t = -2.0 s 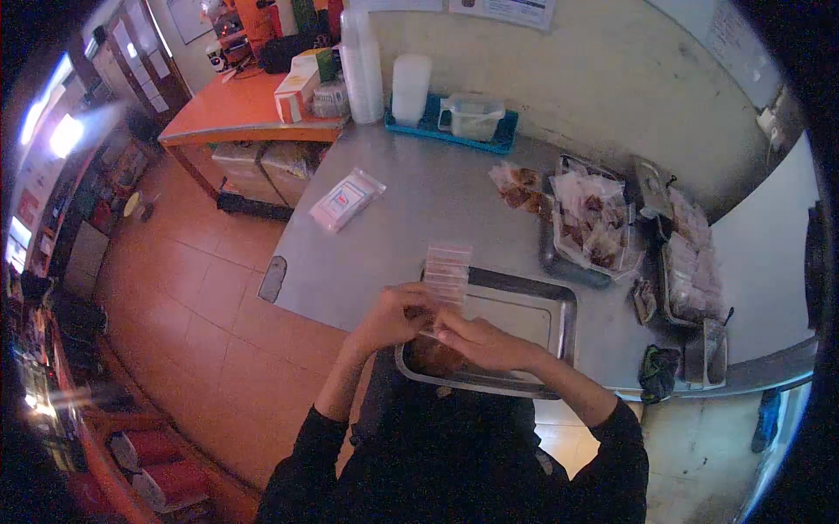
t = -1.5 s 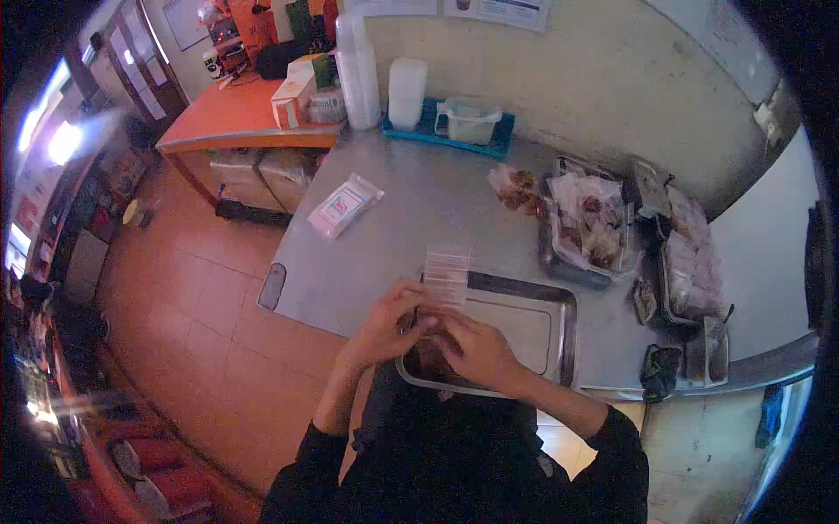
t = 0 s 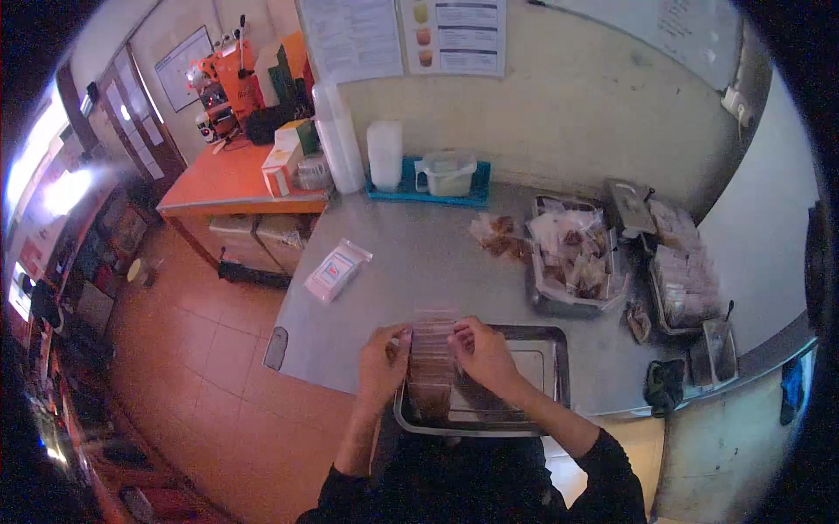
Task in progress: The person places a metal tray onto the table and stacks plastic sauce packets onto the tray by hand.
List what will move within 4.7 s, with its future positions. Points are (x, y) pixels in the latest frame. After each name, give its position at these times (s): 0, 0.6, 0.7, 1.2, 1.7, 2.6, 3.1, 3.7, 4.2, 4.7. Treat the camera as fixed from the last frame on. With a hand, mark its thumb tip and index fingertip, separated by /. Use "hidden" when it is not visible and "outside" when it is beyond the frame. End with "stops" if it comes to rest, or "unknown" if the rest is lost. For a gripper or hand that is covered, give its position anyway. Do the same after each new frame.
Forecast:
left hand: (409, 339)/(404, 331) (414, 333)/(410, 330) (416, 333)/(413, 330) (415, 324)/(410, 323) (419, 322)/(413, 319) (414, 350)/(410, 346) (409, 344)/(404, 340) (404, 379)/(403, 372) (416, 371)/(411, 365) (417, 361)/(411, 358)
right hand: (449, 341)/(459, 328) (455, 331)/(458, 322) (454, 333)/(457, 328) (453, 325)/(457, 321) (454, 325)/(461, 313) (453, 356)/(457, 348) (465, 355)/(470, 349) (455, 373)/(458, 370) (458, 373)/(457, 369) (424, 413)/(423, 400)

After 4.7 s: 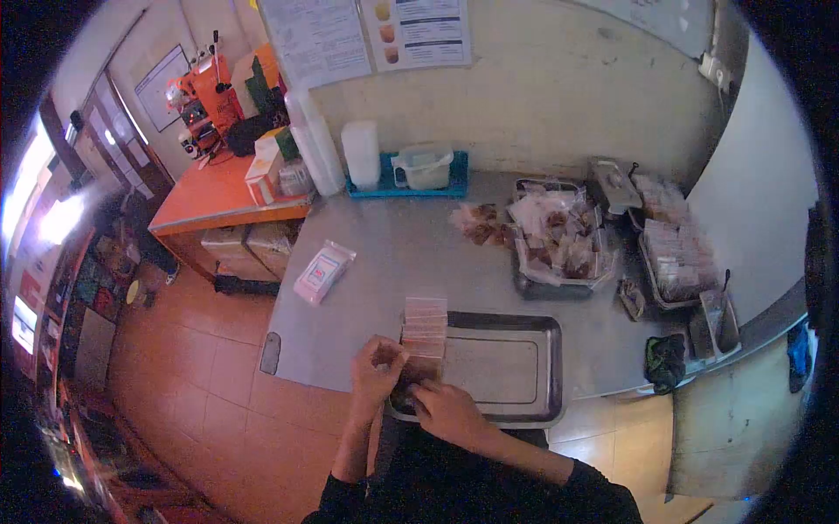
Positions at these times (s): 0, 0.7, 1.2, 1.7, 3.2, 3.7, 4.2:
brown sauce packet: hidden hidden hidden (473, 239) (421, 391) stops
left hand: (404, 354)/(398, 352) (404, 357)/(399, 355) (404, 355)/(398, 354) (405, 355)/(398, 350) (401, 359)/(397, 352) (413, 376)/(413, 362) (413, 375)/(412, 363)
right hand: (416, 406)/(414, 393) (420, 286)/(419, 279) (425, 287)/(429, 285) (457, 222)/(462, 207) (433, 379)/(442, 368) (450, 308)/(452, 298) (465, 210)/(473, 200)

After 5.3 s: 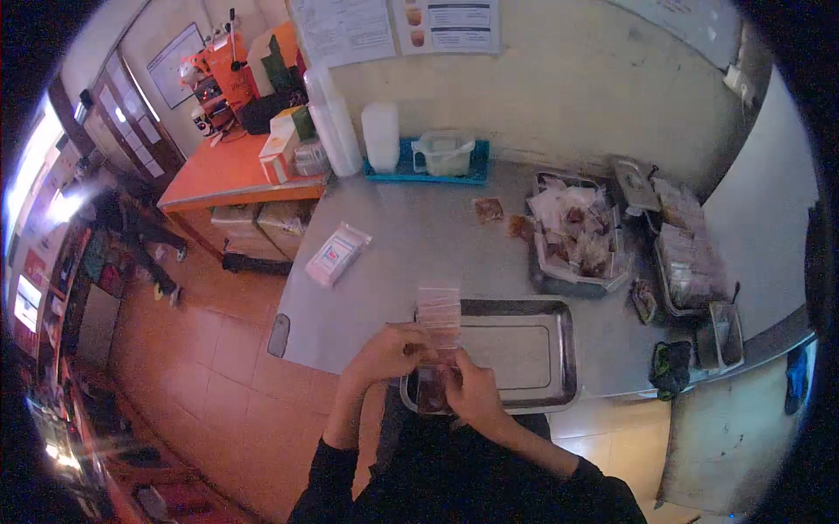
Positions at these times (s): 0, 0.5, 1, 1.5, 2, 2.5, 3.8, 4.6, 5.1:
brown sauce packet: (488, 210) (488, 210) (488, 210) (489, 211) (479, 221) (473, 250) (430, 396) stops
left hand: (430, 358)/(433, 348) (427, 356)/(432, 347) (422, 358)/(425, 341) (409, 390)/(395, 367) (404, 383)/(398, 366) (402, 372)/(396, 351) (425, 375)/(425, 363) (423, 362)/(424, 356) (426, 370)/(425, 363)
right hand: (444, 371)/(449, 360) (445, 383)/(450, 365) (444, 402)/(451, 396) (480, 213)/(488, 202) (481, 212)/(480, 204) (482, 241)/(479, 232) (448, 378)/(454, 374) (427, 414)/(425, 401) (437, 406)/(444, 393)

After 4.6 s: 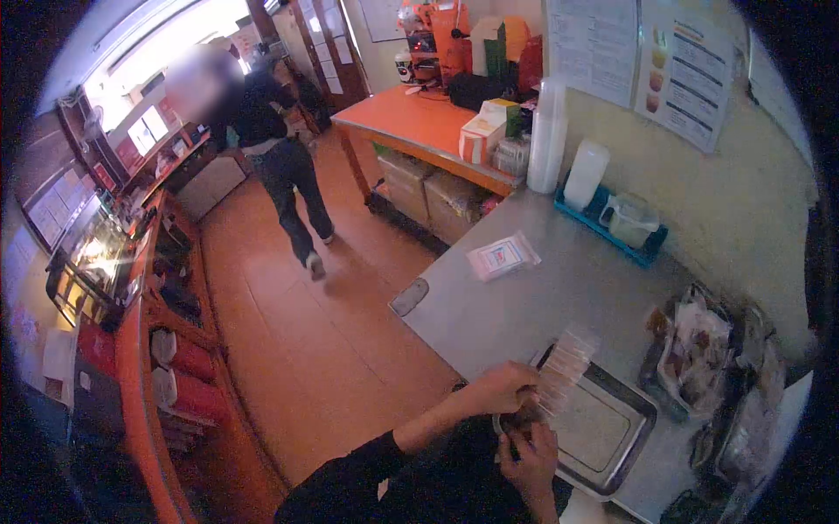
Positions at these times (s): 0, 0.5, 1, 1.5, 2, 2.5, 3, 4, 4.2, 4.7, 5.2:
metal tray: (579, 421) (579, 421) (579, 421) (579, 421) (579, 421) (578, 420) (556, 400) (550, 397) (551, 404) (562, 419) (565, 423)
row of overlapping sauce packets: (556, 379) (555, 381) (576, 377) (593, 387) (575, 373) stops
brown sauce packet: (520, 422) (522, 423) (531, 417) (532, 418) (503, 411) stops
amber sauce packet: (657, 320) (657, 320) (657, 320) (657, 320) (657, 320) (657, 320) (658, 321) (577, 379) (582, 358) (599, 372) (611, 383)
left hand: (530, 395)/(534, 391) (530, 404)/(533, 397) (534, 408)/(531, 367) (560, 369)/(554, 336) (528, 355)/(534, 337) (504, 412)/(505, 398) (477, 385)/(479, 374) (474, 391)/(481, 358) (475, 400)/(481, 363) (486, 416)/(495, 382) (486, 405)/(496, 380)
right hand: (504, 441)/(511, 429) (518, 439)/(530, 431) (530, 427)/(572, 401) (571, 383)/(591, 377) (593, 380)/(604, 367) (589, 400)/(593, 385) (635, 327)/(641, 324) (580, 366)/(584, 362) (590, 348)/(593, 344) (606, 360)/(608, 357) (616, 363)/(618, 356)

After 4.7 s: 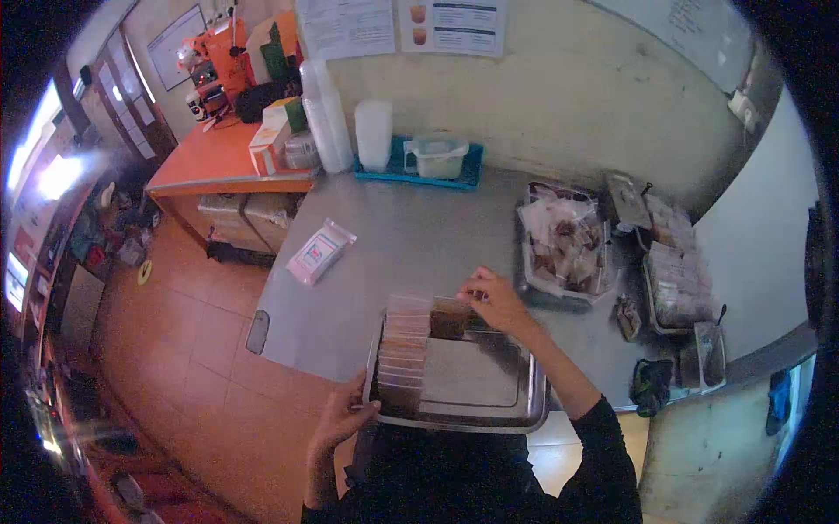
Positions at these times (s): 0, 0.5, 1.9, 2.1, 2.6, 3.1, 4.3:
brown sauce packet: hidden hidden (448, 365) (446, 352) (451, 327) (457, 332) hidden
left hand: (376, 406)/(367, 371) (369, 397)/(364, 370) (448, 355)/(442, 346) (442, 343)/(436, 336) (438, 302)/(438, 301) (450, 330)/(447, 320) (441, 339)/(445, 332)
right hand: (460, 299)/(464, 294) (471, 297)/(471, 289) (455, 314)/(459, 306) (442, 302)/(448, 293) (475, 297)/(479, 279) (547, 274)/(552, 270) (457, 297)/(460, 291)

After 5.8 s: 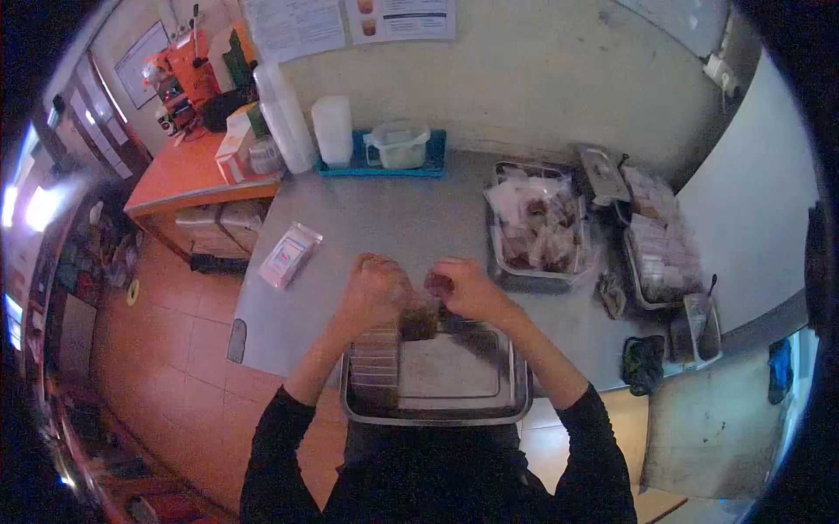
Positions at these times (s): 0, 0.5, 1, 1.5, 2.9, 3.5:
brown sauce packet: hidden hidden (508, 253) (413, 336) (415, 325) (417, 327)
right hand: (439, 288)/(432, 281) (495, 240)/(505, 233) (512, 240)/(516, 235) (424, 321)/(426, 313) (428, 305)/(423, 289) (507, 247)/(514, 231)

